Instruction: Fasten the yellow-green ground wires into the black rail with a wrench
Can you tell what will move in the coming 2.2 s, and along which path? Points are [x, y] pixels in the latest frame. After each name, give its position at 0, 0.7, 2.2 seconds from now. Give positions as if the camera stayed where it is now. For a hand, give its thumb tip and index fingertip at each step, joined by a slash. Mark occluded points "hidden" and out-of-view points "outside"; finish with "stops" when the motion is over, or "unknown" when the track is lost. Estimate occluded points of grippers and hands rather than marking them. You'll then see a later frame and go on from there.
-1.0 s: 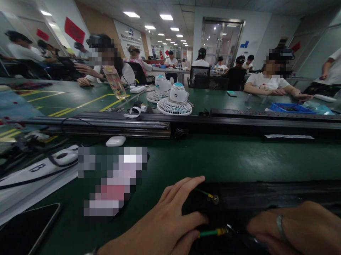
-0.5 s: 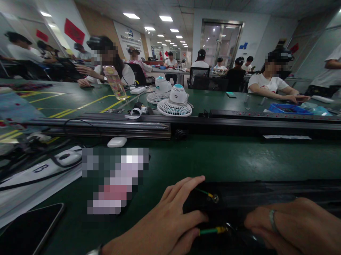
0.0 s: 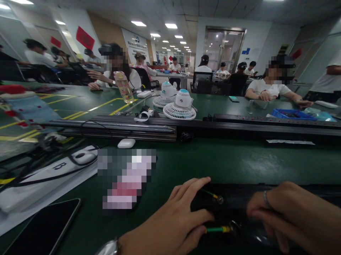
right hand: [256, 216]/[260, 236] [255, 211]/[253, 226] [262, 224]/[254, 236]

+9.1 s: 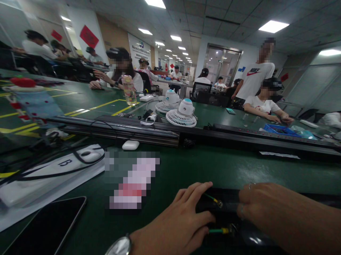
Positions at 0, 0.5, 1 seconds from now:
right hand: [253, 216]/[248, 225] [245, 218]/[244, 222] [247, 224]/[246, 232]

